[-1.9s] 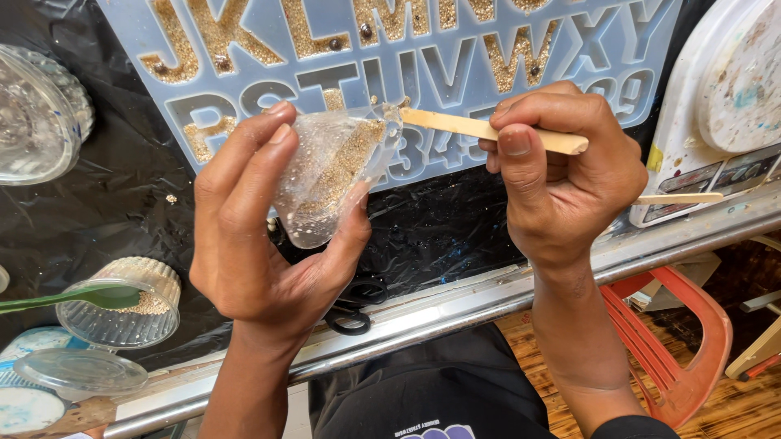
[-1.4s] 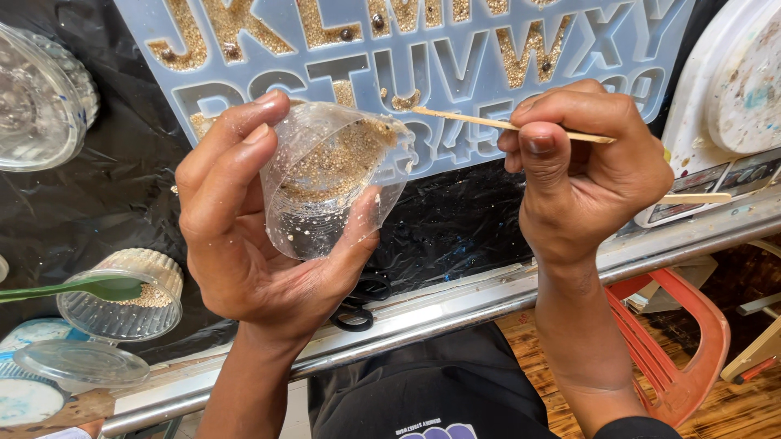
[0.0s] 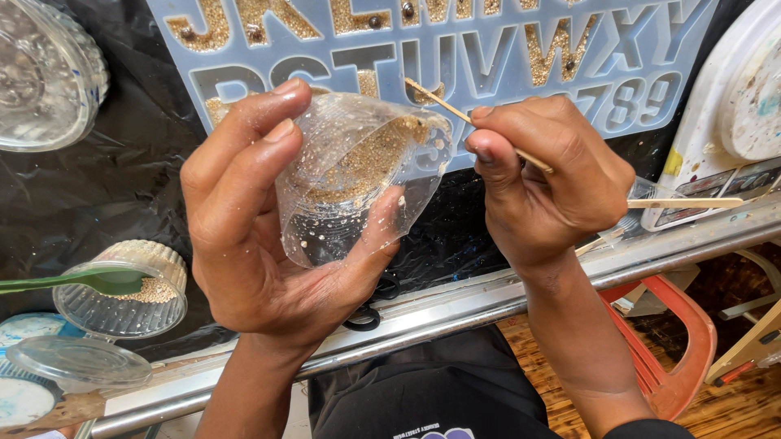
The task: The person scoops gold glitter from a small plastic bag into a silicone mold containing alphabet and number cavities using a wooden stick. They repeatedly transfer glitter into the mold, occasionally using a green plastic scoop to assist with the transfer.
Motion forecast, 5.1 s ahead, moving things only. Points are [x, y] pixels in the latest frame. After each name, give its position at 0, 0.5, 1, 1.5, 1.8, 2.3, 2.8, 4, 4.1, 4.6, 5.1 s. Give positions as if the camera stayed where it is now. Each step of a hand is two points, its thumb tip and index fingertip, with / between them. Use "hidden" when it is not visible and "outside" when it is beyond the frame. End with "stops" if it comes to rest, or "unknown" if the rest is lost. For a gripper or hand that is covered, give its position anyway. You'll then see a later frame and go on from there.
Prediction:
clear plastic cup of gold glitter: [356, 174] [358, 173] [365, 174] [381, 158] [449, 256] [464, 320] [473, 302] [456, 281] [451, 274] [360, 252] [345, 245]
wooden craft stick: [478, 126] [495, 134] [509, 137] [616, 118] [647, 316] [601, 410] [623, 337] [492, 269] [493, 260] hidden hidden
left hand: [392, 189]/[283, 144] [392, 187]/[290, 144] [398, 187]/[303, 144] [408, 175]/[328, 127] [458, 264]/[417, 230] [467, 317]/[440, 306] [473, 298]/[446, 289] [454, 287]/[439, 267] [447, 281]/[438, 262] [370, 251]/[331, 241] [351, 248]/[312, 238]
right hand: [480, 137]/[486, 125] [497, 146]/[504, 135] [511, 160]/[522, 141] [705, 125]/[641, 119] [768, 359]/[653, 291] outside/[558, 369] [702, 390]/[619, 305] [536, 247]/[496, 252] [541, 235]/[504, 241] [596, 162]/[550, 164] [528, 174]/[499, 168]

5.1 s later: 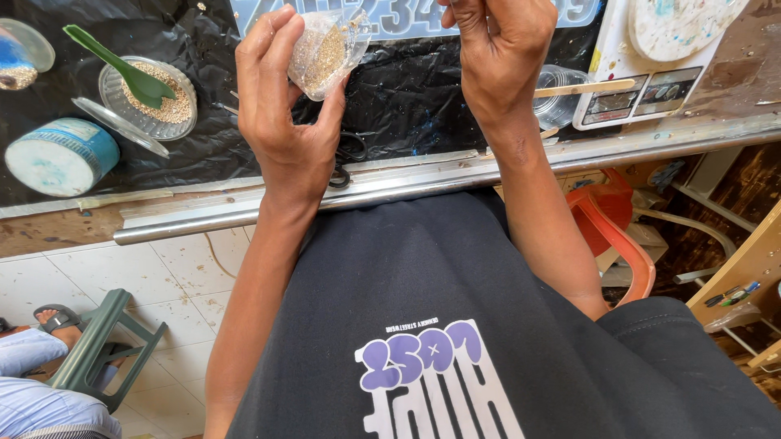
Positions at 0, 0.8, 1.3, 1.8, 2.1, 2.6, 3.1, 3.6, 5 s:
clear plastic cup of gold glitter: [327, 52] [324, 53] [326, 51] [325, 55] [335, 51] [363, 53] [374, 49] [365, 44] [322, 30]
wooden craft stick: hidden hidden hidden hidden hidden [414, 52] [410, 58] [448, 23] hidden
left hand: [332, 70]/[302, 24] [332, 69]/[302, 24] [332, 66]/[303, 24] [334, 67]/[303, 27] [347, 69]/[312, 17] [366, 61]/[339, 26] [364, 65]/[353, 26] [374, 56]/[348, 13] [333, 35]/outside
right hand: outside/[446, 7] outside/[449, 23] unknown

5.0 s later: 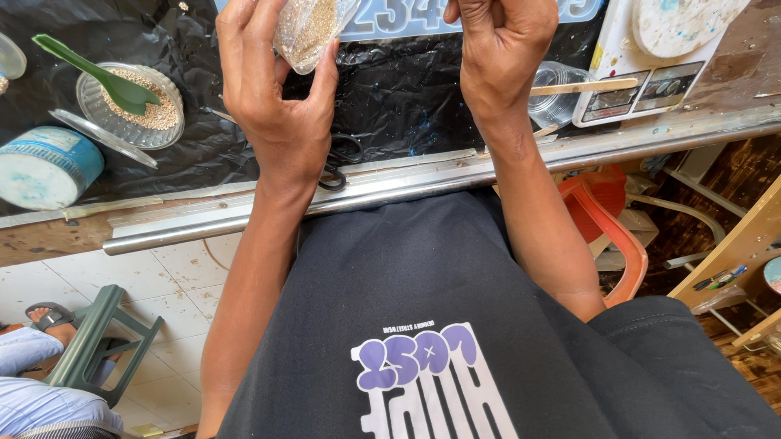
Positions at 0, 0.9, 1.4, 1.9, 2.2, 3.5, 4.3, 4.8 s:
clear plastic cup of gold glitter: [311, 29] [309, 30] [307, 31] [306, 33] [314, 65] [283, 137] stops
left hand: [324, 33]/outside [322, 34]/outside [321, 35]/outside [321, 37]/outside [337, 74]/[289, 41] [303, 140]/[259, 124] stops
right hand: outside/[452, 11] outside/[466, 9] outside/[450, 8] outside/[462, 6] outside/[451, 13] outside/[449, 4] outside/[455, 15] outside

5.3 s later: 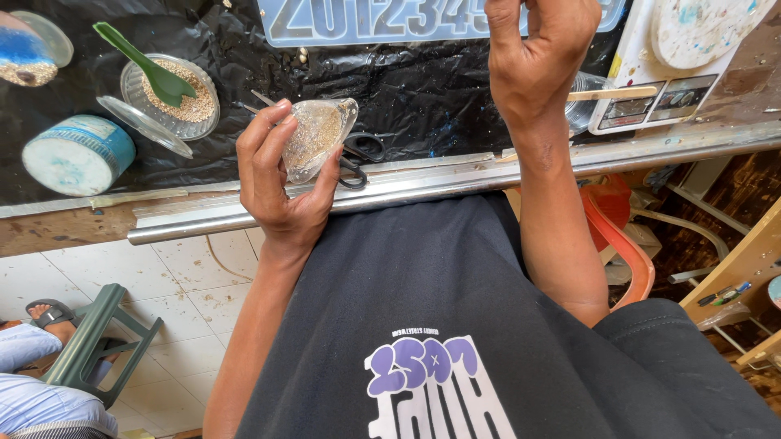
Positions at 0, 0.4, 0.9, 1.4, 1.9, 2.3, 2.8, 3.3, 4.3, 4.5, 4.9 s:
clear plastic cup of gold glitter: [317, 137] [345, 141] [428, 100] [413, 84] [394, 37] outside outside [345, 18] [342, 17] stops
wooden craft stick: hidden hidden [494, 119] [449, 103] [447, 49] outside outside outside outside outside outside
left hand: [334, 142]/[294, 124] [357, 144]/[315, 119] [431, 112]/[407, 67] [405, 93]/[390, 60] [408, 55]/[369, 5] [374, 14]/outside [359, 13]/outside [353, 33]/outside stops

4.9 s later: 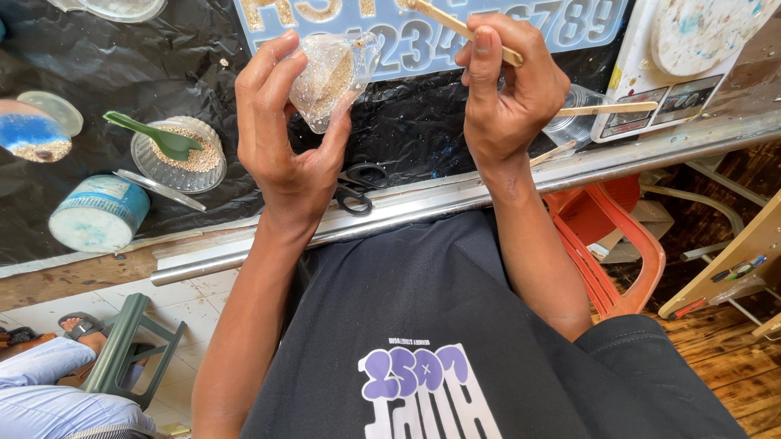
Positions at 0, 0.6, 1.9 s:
right hand: [489, 37]/[475, 27] [486, 30]/[471, 24] [475, 25]/[461, 14]

